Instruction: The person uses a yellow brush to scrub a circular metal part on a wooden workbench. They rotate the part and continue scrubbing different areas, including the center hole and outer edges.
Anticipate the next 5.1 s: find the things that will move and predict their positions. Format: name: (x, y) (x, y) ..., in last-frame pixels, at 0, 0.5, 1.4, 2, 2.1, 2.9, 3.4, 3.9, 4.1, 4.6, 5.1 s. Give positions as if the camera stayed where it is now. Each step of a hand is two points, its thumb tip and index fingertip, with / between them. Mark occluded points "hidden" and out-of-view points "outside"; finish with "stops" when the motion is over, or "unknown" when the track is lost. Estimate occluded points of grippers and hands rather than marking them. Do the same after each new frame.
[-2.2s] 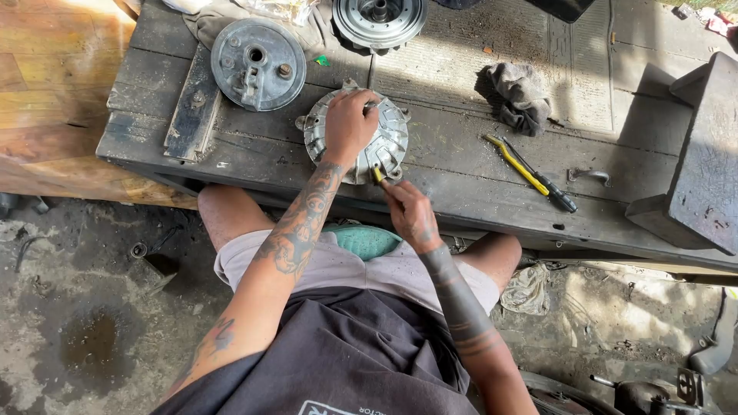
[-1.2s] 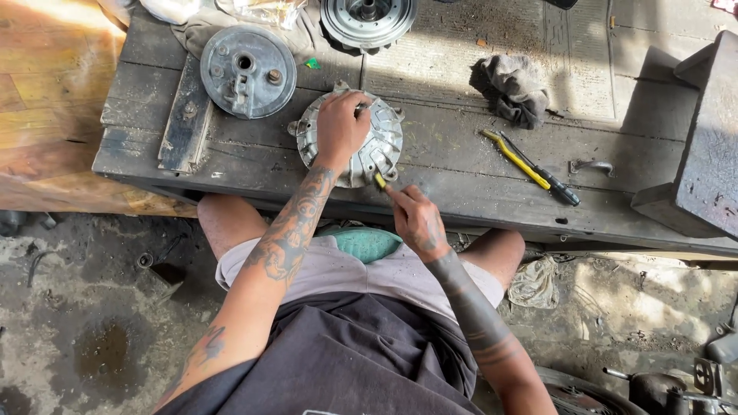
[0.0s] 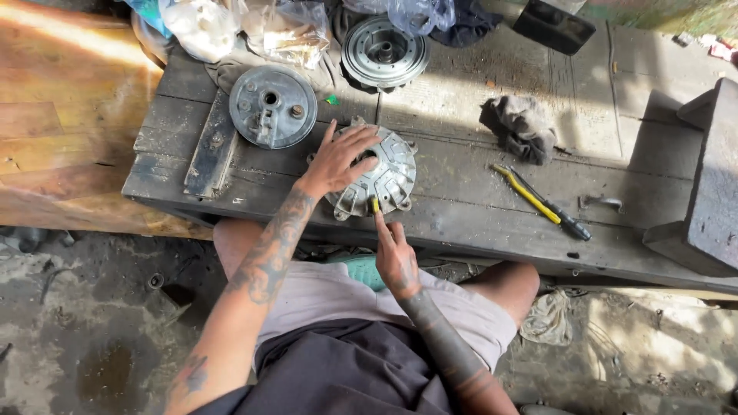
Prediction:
yellow scrubbing brush: (376, 206) (396, 207) (399, 200) (389, 215) (396, 212) (388, 211) (384, 211) (382, 205) (383, 207) (379, 196) (392, 203)
left hand: (382, 158)/(380, 139) (388, 165)/(375, 137) (385, 165)/(376, 137) (387, 164)/(376, 137) (386, 164)/(377, 137) (387, 158)/(372, 135) (389, 160)/(372, 136) (373, 148)/(373, 136) (372, 148)/(373, 134) (358, 146)/(372, 133) (357, 164)/(360, 139)
right hand: (383, 240)/(376, 214) (406, 240)/(398, 215) (411, 227)/(405, 205) (398, 243)/(394, 223) (406, 239)/(402, 219) (400, 244)/(389, 220) (395, 239)/(385, 220) (391, 236)/(383, 214) (391, 236)/(384, 217) (393, 225)/(382, 204) (397, 231)/(388, 210)

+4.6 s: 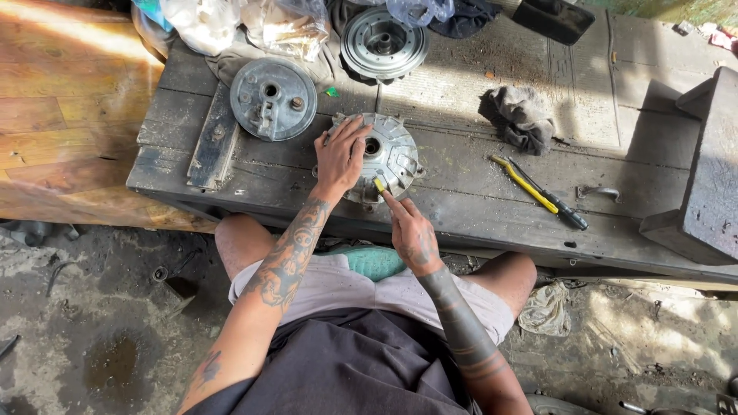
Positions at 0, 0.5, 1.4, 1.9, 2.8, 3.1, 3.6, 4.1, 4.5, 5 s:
yellow scrubbing brush: (379, 186) (392, 193) (412, 181) (399, 192) (389, 203) (385, 201) (390, 192) (391, 190) (390, 201) (390, 206)
left hand: (359, 137)/(372, 124) (358, 154)/(360, 130) (359, 157)/(359, 130) (357, 154)/(358, 130) (356, 156)/(358, 130) (356, 154)/(357, 129) (354, 153)/(354, 131) (348, 165)/(352, 146) (348, 163)/(353, 147) (343, 162)/(343, 146)
right hand: (394, 214)/(382, 194) (398, 220)/(388, 200) (430, 184)/(423, 182) (412, 217)/(403, 202) (398, 227)/(391, 210) (392, 227)/(386, 208) (398, 222)/(392, 203) (399, 224)/(391, 202) (401, 225)/(390, 207) (402, 227)/(391, 211)

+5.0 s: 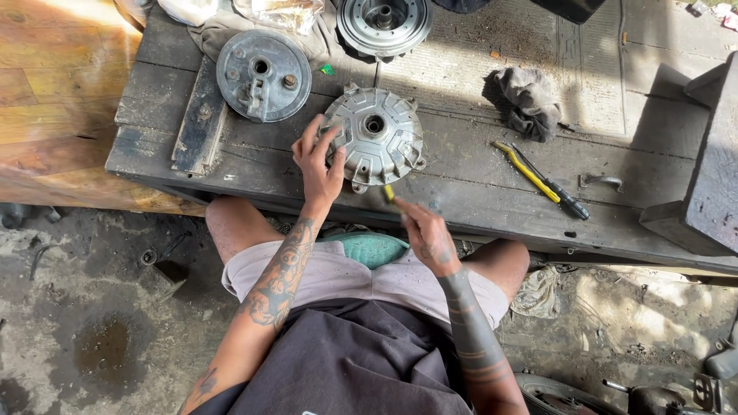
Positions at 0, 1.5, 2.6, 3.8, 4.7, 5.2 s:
yellow scrubbing brush: (390, 194) (398, 182) (398, 175) (398, 179) (401, 176) (421, 169)
left hand: (341, 146)/(341, 129) (341, 141)/(331, 131) (338, 142)/(332, 133) (341, 143)/(331, 133) (329, 136)/(299, 111) (350, 143)/(334, 123)
right hand: (402, 216)/(391, 199) (408, 208)/(402, 190) (413, 206)/(402, 186) (419, 190)/(401, 181) (421, 188)/(410, 180) (440, 184)/(430, 172)

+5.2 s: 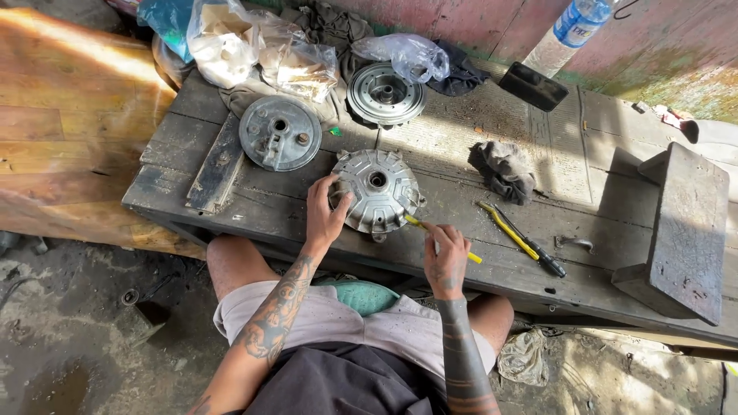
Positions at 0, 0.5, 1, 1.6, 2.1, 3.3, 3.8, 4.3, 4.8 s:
yellow scrubbing brush: (414, 221) (395, 233) (393, 230) (378, 245) (395, 241) (402, 240) (387, 236) (389, 244) (395, 244)
left hand: (351, 194)/(339, 176) (340, 192)/(330, 176) (341, 191)/(333, 174) (341, 191)/(334, 177) (338, 189)/(334, 178) (337, 193)/(332, 187) (368, 205)/(347, 176) (356, 194)/(348, 186) (347, 195)/(345, 201)
right hand: (431, 236)/(422, 225) (409, 248)/(402, 239) (400, 255)/(394, 239) (386, 262)/(379, 252) (402, 264)/(396, 251) (413, 259)/(405, 250) (401, 257)/(387, 242) (402, 273)/(392, 253) (398, 278)/(393, 253)

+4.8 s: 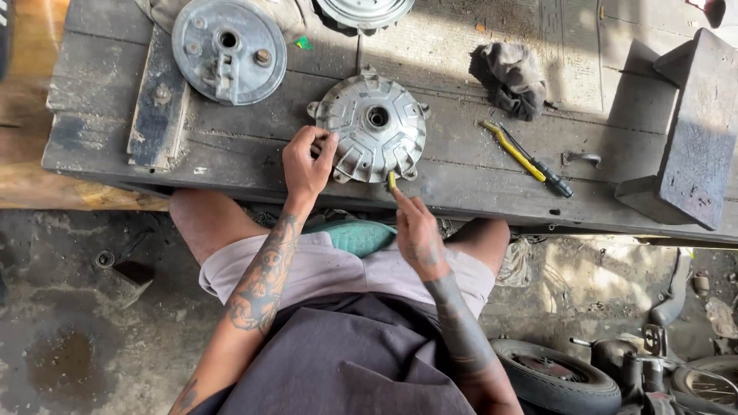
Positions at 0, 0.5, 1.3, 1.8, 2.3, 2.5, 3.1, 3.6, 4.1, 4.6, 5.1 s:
yellow scrubbing brush: (392, 181) (378, 184) (383, 182) (376, 186) (368, 186) (366, 184) (375, 183) (384, 184) (391, 190) (396, 185) (384, 192)
left hand: (332, 130)/(330, 137) (329, 128)/(330, 142) (336, 138)/(340, 157) (338, 140)/(341, 158) (339, 144)/(341, 160) (340, 149)/(342, 166) (316, 132)/(315, 122) (325, 136)/(330, 144) (336, 145)/(338, 157) stops
right hand: (398, 218)/(391, 191) (388, 222)/(379, 196) (394, 218)/(387, 193) (382, 226)/(375, 200) (381, 221)/(371, 196) (382, 227)/(371, 195) (398, 222)/(380, 195) (392, 227)/(386, 195) (398, 228)/(391, 202) (407, 220)/(397, 193) (401, 235)/(387, 203)

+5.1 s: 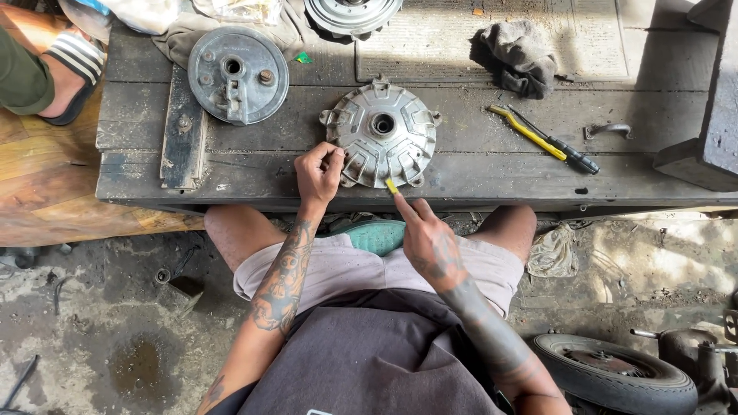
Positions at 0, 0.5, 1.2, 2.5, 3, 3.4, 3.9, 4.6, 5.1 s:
ribbed silver circular hub cover: (381, 134) (380, 133) (381, 134) (391, 135) stops
yellow scrubbing brush: (391, 187) (388, 192) (361, 201) (409, 183) (415, 181) (413, 182) (410, 183) (410, 185) (412, 190)
left hand: (338, 149)/(343, 161) (340, 152)/(343, 161) (342, 154)/(349, 165) (357, 156)/(355, 151) (356, 159)/(357, 156) (354, 157)/(355, 156) stops
right hand: (412, 228)/(395, 198) (403, 226)/(392, 200) (383, 229)/(366, 210) (425, 221)/(412, 193) (435, 215)/(419, 192) (435, 212)/(416, 194) (424, 213)/(412, 194) (418, 220)/(412, 195) (423, 222)/(412, 199)

